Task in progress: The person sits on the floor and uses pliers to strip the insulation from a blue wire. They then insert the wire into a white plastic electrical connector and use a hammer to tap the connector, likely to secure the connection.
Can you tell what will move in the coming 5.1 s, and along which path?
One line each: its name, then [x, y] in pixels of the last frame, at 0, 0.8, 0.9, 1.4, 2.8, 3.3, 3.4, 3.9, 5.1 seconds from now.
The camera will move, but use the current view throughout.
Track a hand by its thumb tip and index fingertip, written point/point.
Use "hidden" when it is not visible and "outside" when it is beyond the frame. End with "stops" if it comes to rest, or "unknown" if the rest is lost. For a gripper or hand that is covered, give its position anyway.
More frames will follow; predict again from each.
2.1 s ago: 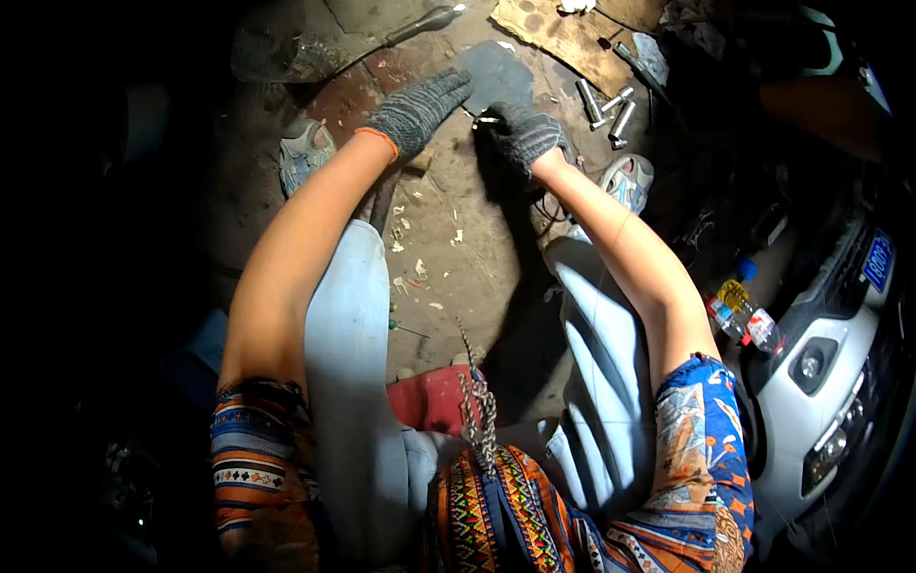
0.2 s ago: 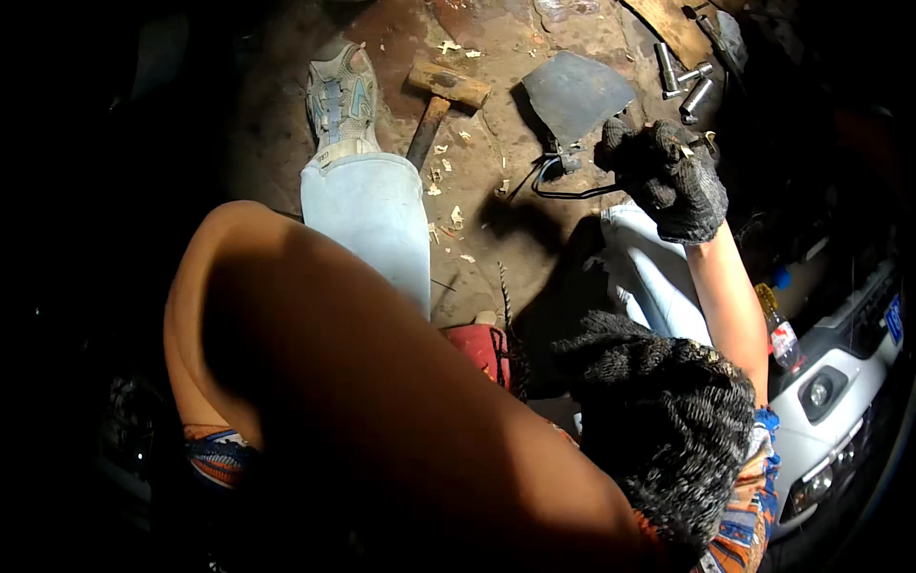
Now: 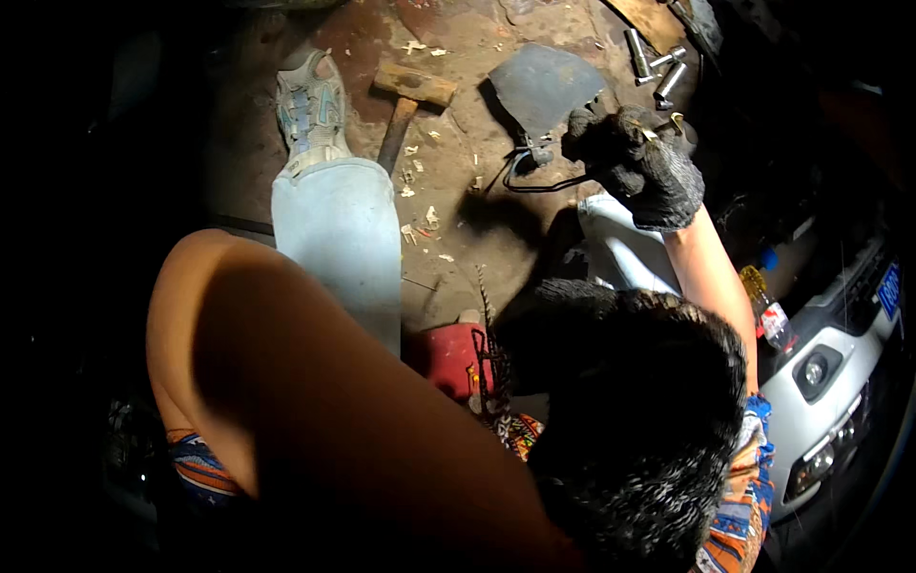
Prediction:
plastic electrical connector with blue and black wires: [534, 155] [633, 207] [644, 205] [625, 187] [583, 120] [533, 79] [472, 131] [421, 146] [401, 150]
gray sandpaper sheet: [544, 87] [544, 87] [544, 87] [544, 87] [544, 87] [544, 87] [544, 87] [516, 98] hidden
right hand: [598, 162]/[582, 138] [621, 203]/[599, 173] [621, 200]/[599, 168] [609, 178]/[572, 153] [640, 114]/[605, 75] [605, 104]/[593, 75] [618, 100]/[617, 80] [538, 122]/[553, 92] [458, 296]/[422, 292]

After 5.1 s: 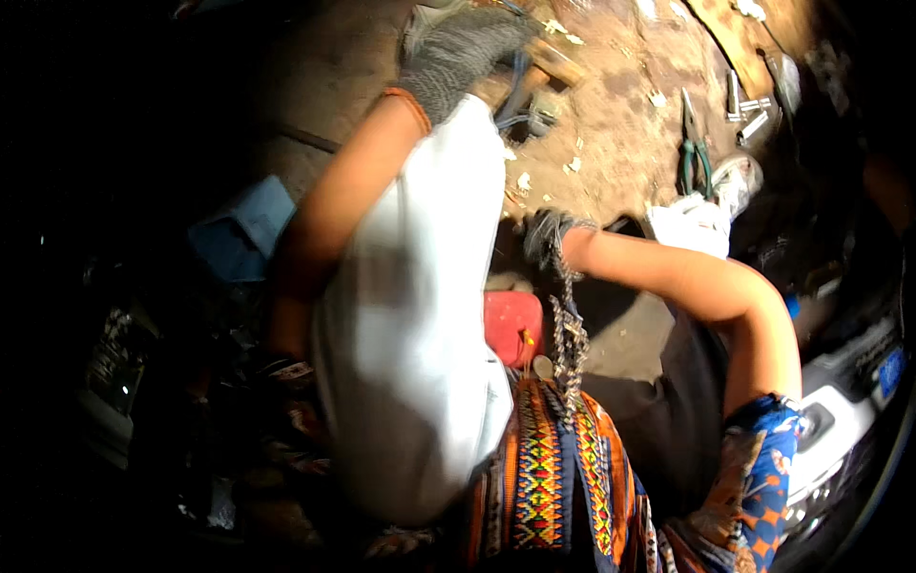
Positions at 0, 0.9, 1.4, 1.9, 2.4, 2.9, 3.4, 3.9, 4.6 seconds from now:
plastic electrical connector with blue and black wires: [527, 115] [649, 68] [676, 56] [647, 46] [650, 47] [651, 44] [653, 53] [571, 97] [613, 99]
left hand: [517, 34]/[537, 24] [650, 104]/[642, 104] [665, 75]/[657, 68] [644, 60]/[633, 64] [649, 63]/[634, 58] [650, 62]/[631, 53] [633, 74]/[622, 73] [630, 65]/[614, 62] [638, 42]/[649, 65]
right hand: [525, 270]/[491, 257] [634, 225]/[625, 201] [708, 157]/[705, 130] [690, 107]/[684, 86] [689, 103]/[683, 83] [674, 97]/[673, 90] [683, 112]/[681, 99] [698, 159]/[713, 142] [498, 112]/[513, 110]

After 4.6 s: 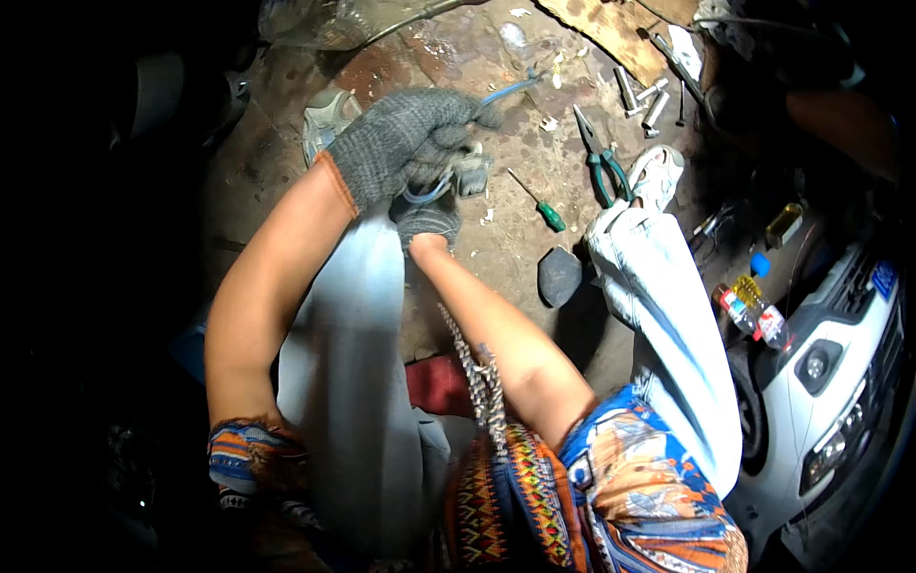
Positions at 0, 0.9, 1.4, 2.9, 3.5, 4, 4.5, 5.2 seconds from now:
plastic electrical connector with blue and black wires: [461, 172] [466, 164] [475, 163] [463, 168] [548, 151] [479, 157] [522, 132] [505, 112]
rusty hammer: hidden [580, 138] [571, 97] [560, 149] [527, 228] stops
left hand: [466, 108]/[488, 122] [487, 109]/[490, 107] [503, 106]/[502, 105] [512, 93]/[505, 101] [525, 168]/[524, 176] [495, 97]/[517, 80] [529, 156]/[522, 144] [501, 132]/[498, 123]
right hand: [400, 194]/[414, 185] [555, 188]/[546, 182] [551, 143]/[559, 142] [536, 169]/[526, 192] [594, 133]/[577, 129] [566, 133]/[551, 129] [567, 136]/[546, 124] [526, 145]/[526, 134]

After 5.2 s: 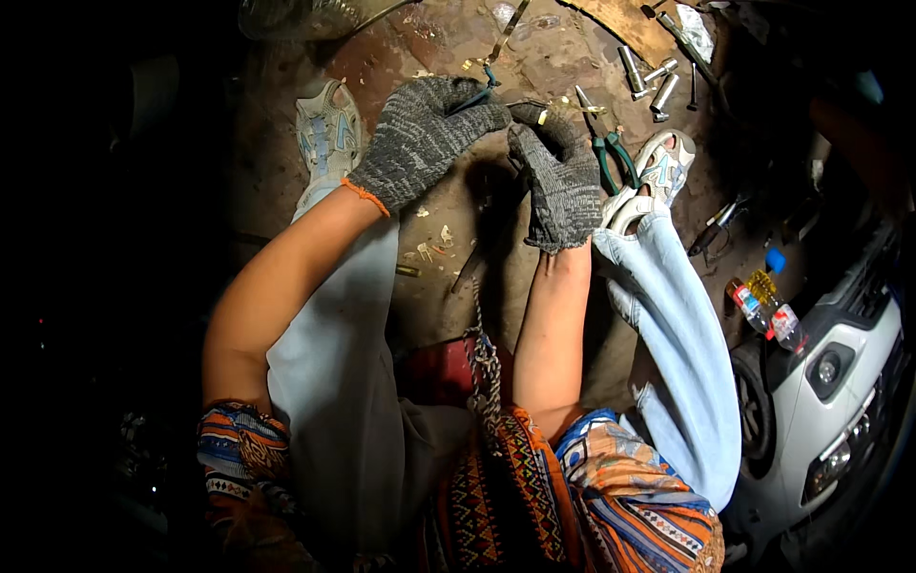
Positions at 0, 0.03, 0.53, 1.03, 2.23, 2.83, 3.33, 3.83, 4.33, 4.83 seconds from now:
plastic electrical connector with blue and black wires: [494, 95] [495, 94] [514, 101] [510, 101] [530, 116] [533, 122] [529, 123] [527, 138] [525, 137] [485, 49]
left hand: [488, 115]/[487, 106] [489, 116]/[488, 105] [494, 128]/[501, 110] [475, 133]/[497, 117] [502, 136]/[507, 137] [505, 146]/[506, 133] [496, 143]/[500, 133] [498, 159]/[499, 144] [493, 157]/[499, 143] [477, 78]/[494, 90]
right hand: [516, 127]/[518, 117] [517, 128]/[520, 116] [543, 115]/[557, 118] [544, 110]/[568, 89] [532, 123]/[535, 110] [528, 131]/[532, 117] [531, 135]/[539, 121] [556, 114]/[575, 86] [543, 122]/[560, 88] [604, 118]/[598, 99]

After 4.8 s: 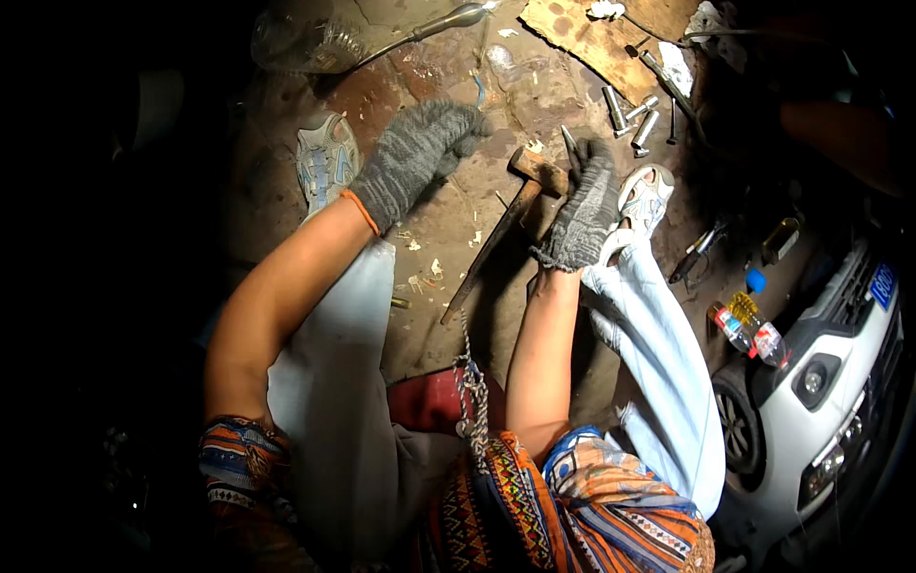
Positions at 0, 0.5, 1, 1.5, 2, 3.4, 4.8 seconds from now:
plastic electrical connector with blue and black wires: [477, 95] [466, 185] [486, 187] [495, 184] [484, 160] [487, 225] [481, 172]
left hand: [469, 122]/[484, 133] [484, 84]/[509, 96] [486, 218]/[494, 166] [491, 217]/[498, 167] [484, 196]/[480, 140] [496, 278]/[487, 232] [435, 176]/[460, 151]
right hand: [583, 157]/[578, 139] [505, 171]/[498, 154] [598, 162]/[575, 135] [592, 159]/[528, 120] [488, 174]/[515, 138] [498, 226]/[495, 186] [473, 206]/[506, 155]

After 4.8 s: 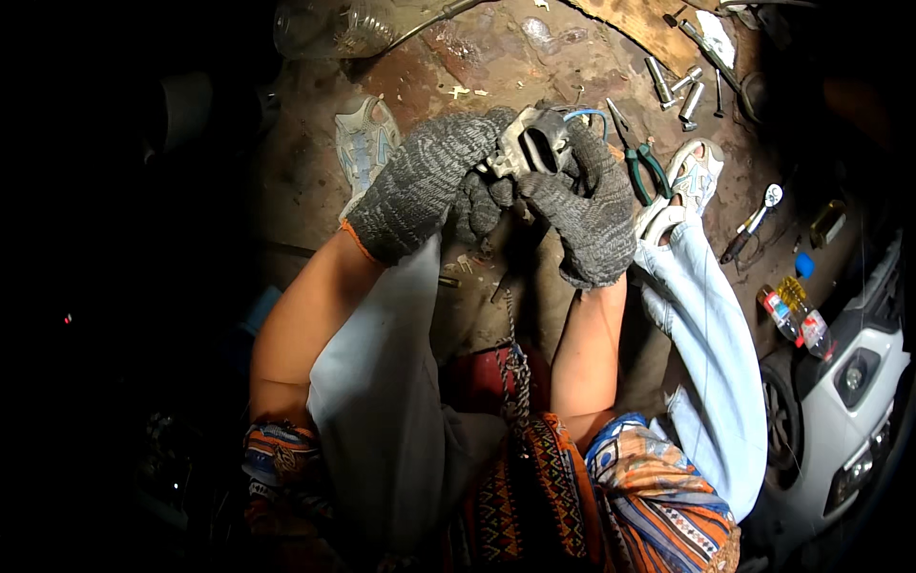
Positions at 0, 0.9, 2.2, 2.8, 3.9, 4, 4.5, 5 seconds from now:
plastic electrical connector with blue and black wires: [530, 146] [520, 137] [535, 149] [539, 147] [537, 153] [536, 153] [509, 130] [500, 138]
left hand: [482, 151]/[506, 126] [478, 137]/[514, 133] [520, 183]/[521, 123] [527, 193]/[522, 110] [516, 161]/[507, 123] [505, 156]/[505, 115] [446, 117]/[474, 97] [452, 123]/[477, 105]
right hand: [523, 181]/[555, 128] [529, 170]/[546, 123] [531, 184]/[566, 109] [557, 165]/[555, 132] [569, 154]/[530, 155] [563, 163]/[530, 160] [529, 191]/[517, 151] [529, 186]/[523, 177]

